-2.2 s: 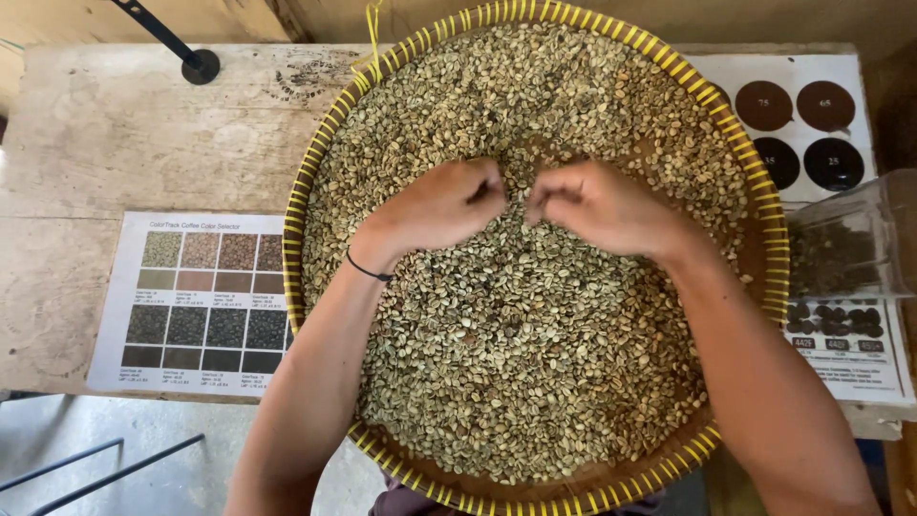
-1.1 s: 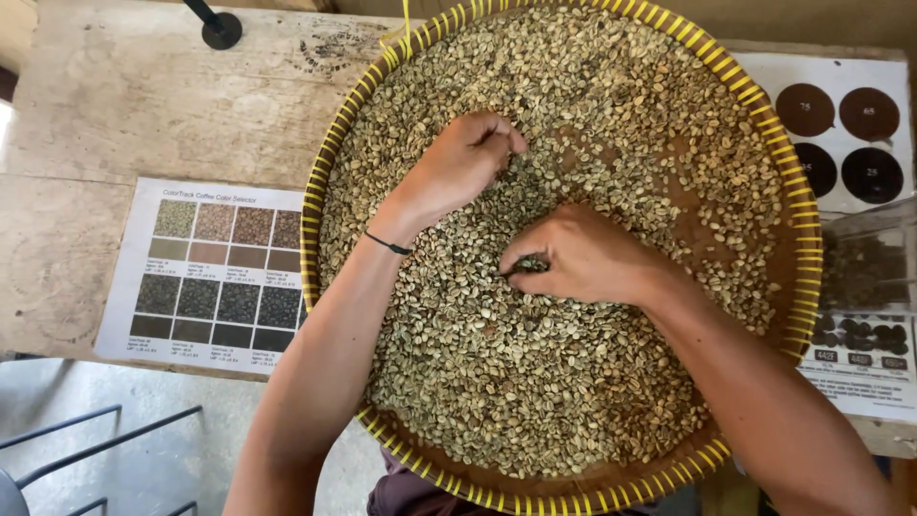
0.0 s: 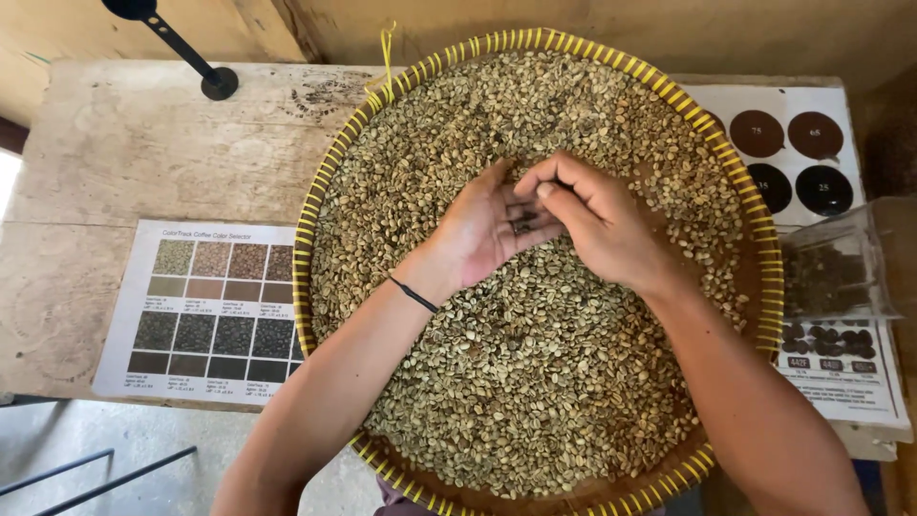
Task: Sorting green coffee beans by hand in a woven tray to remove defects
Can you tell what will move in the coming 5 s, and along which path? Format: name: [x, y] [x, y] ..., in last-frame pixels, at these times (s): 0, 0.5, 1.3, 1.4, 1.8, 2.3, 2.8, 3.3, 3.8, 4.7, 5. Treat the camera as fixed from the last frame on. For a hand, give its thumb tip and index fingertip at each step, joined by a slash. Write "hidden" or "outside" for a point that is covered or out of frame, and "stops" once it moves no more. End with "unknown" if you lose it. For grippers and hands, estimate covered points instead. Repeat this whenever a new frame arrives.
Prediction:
handful of dark defective coffee beans: [520, 222] [521, 192] hidden hidden hidden hidden hidden hidden hidden hidden hidden
left hand: [498, 154]/[548, 183] [489, 145]/[550, 160] [449, 164]/[465, 129] [420, 191]/[417, 157] [368, 299]/[329, 257] [400, 236]/[378, 190] [417, 203]/[428, 182] [423, 185]/[442, 172] [445, 199]/[460, 186] [479, 210]/[497, 177] [461, 189]/[485, 172]
right hand: [546, 186]/[523, 187] [571, 158]/[532, 170] [469, 197]/[505, 247] [480, 150]/[523, 219] [621, 198]/[615, 194] [692, 181]/[661, 169] outside/[400, 444] [433, 278]/[432, 237] [555, 196]/[527, 186] [452, 305]/[463, 233] [462, 390]/[442, 321]

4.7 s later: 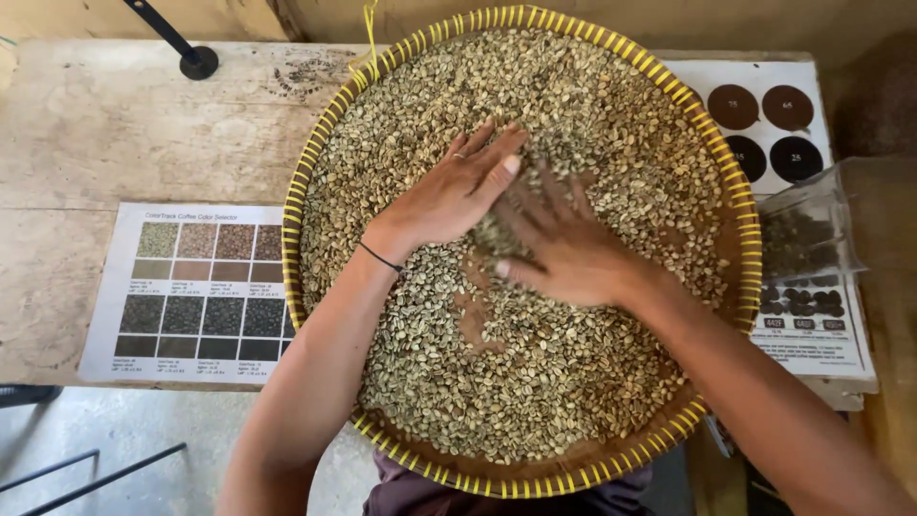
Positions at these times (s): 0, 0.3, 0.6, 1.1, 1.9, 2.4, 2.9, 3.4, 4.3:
left hand: [518, 161]/[527, 134] [499, 140]/[516, 128] [482, 169]/[497, 165] [463, 204]/[479, 196] [511, 205]/[509, 211] [542, 212]/[544, 216] [544, 207]/[558, 223] [561, 268]/[572, 257] [545, 182]/[549, 202]
right hand: [486, 263]/[491, 194] [500, 345]/[475, 281] [569, 295]/[550, 275] [520, 180]/[504, 174] [564, 303]/[548, 286] [573, 256]/[571, 252] [601, 266]/[587, 261] [605, 252]/[591, 242] [578, 271]/[571, 261]

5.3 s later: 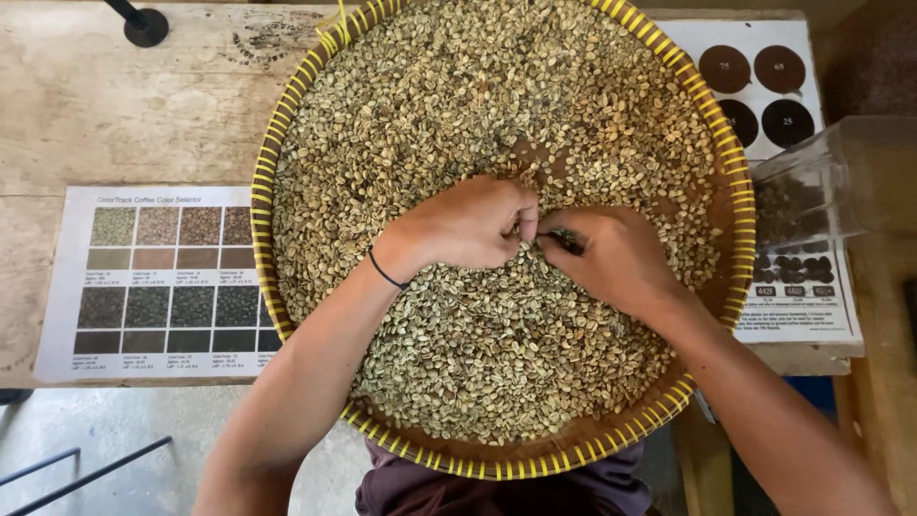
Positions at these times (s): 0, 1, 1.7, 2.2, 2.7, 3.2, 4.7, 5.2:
left hand: [505, 247]/[527, 244] [506, 246]/[510, 252] [498, 148]/[507, 167] [517, 181]/[525, 199] [517, 259]/[526, 258] [516, 278]/[524, 270] [536, 205]/[542, 221] [536, 186]/[546, 199]
right hand: [542, 240]/[539, 230] [560, 250]/[546, 256] [558, 246]/[540, 250] [554, 252]/[541, 249] [576, 229]/[564, 224] [574, 241]/[553, 244] [583, 229]/[568, 223] [571, 236]/[570, 232]

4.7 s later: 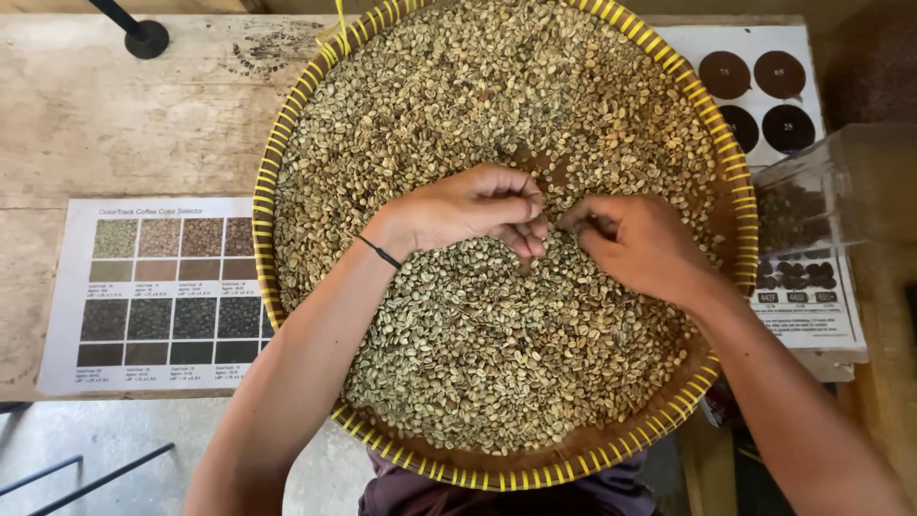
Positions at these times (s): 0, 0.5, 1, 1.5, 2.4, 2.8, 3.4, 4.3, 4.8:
handful of dark defective coffee beans: hidden hidden [511, 208] [557, 230] hidden hidden hidden hidden hidden
left hand: [539, 214]/[545, 231] [539, 196]/[549, 209] [530, 179]/[545, 198] [549, 171]/[577, 214] [529, 160]/[543, 199] [533, 164]/[543, 200] [533, 149]/[533, 199] [484, 149]/[480, 183] [496, 218]/[493, 228]
right hand: [586, 237]/[571, 232] [574, 244]/[573, 240] [604, 221]/[593, 224] [550, 232]/[547, 235] [561, 250]/[564, 241] [558, 246]/[560, 240] [558, 214]/[543, 202] [518, 263]/[512, 248] [518, 259]/[522, 255]

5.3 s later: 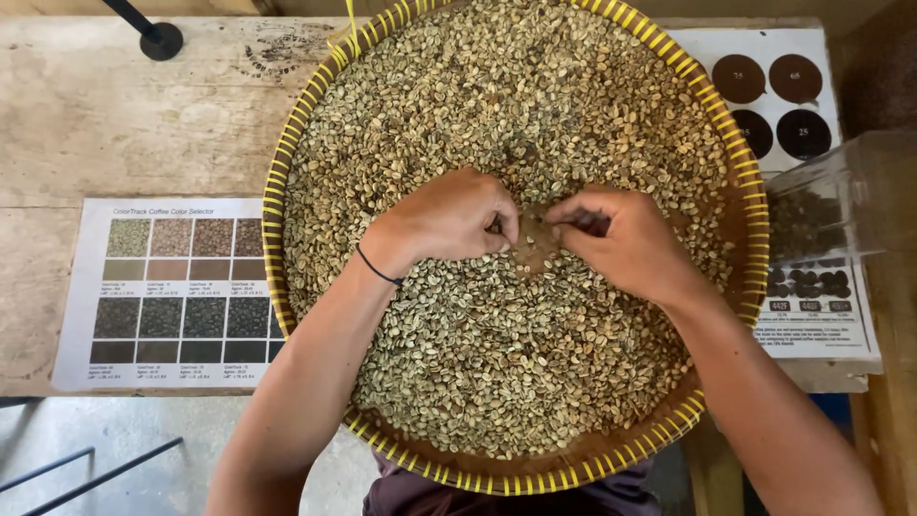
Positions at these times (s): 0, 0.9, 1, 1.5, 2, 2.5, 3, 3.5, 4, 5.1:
left hand: [503, 246]/[514, 243] [498, 255]/[508, 252] [488, 256]/[499, 252] [481, 259]/[494, 264] [528, 176]/[538, 188] [510, 140]/[509, 173] [532, 157]/[534, 201] [478, 118]/[482, 163] [467, 152]/[459, 179] [470, 228]/[482, 228]
right hand: [567, 242]/[554, 234] [550, 233]/[541, 224] [549, 233]/[541, 222] [587, 256]/[559, 227] [560, 195]/[560, 199] [578, 247]/[563, 253] [565, 266]/[559, 261] [508, 313]/[472, 314] [562, 135]/[548, 115] [519, 216]/[513, 211]

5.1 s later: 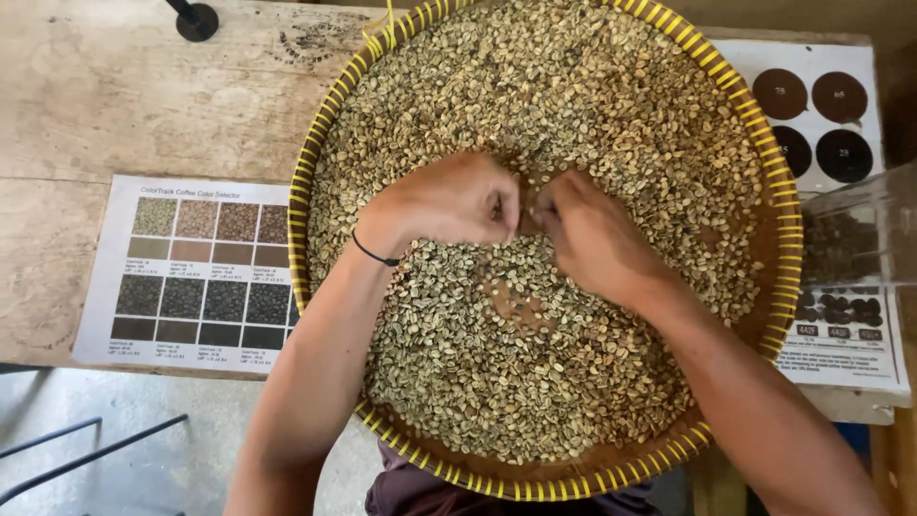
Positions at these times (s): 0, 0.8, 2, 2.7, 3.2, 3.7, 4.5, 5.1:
handful of dark defective coffee beans: hidden hidden [532, 184] [560, 249] [550, 252] hidden hidden hidden
left hand: [501, 230]/[513, 230] [510, 281]/[507, 276] [546, 144]/[564, 168] [497, 250]/[507, 252] [490, 255]/[502, 252] [488, 246]/[499, 243] [484, 219]/[494, 216] [474, 273]/[483, 264]
right hand: [549, 220]/[542, 215] [536, 257]/[529, 251] [566, 174]/[556, 171] [537, 268]/[529, 256] [523, 263]/[513, 249] [518, 266]/[512, 251] [516, 265]/[508, 259] [524, 280]/[514, 274]

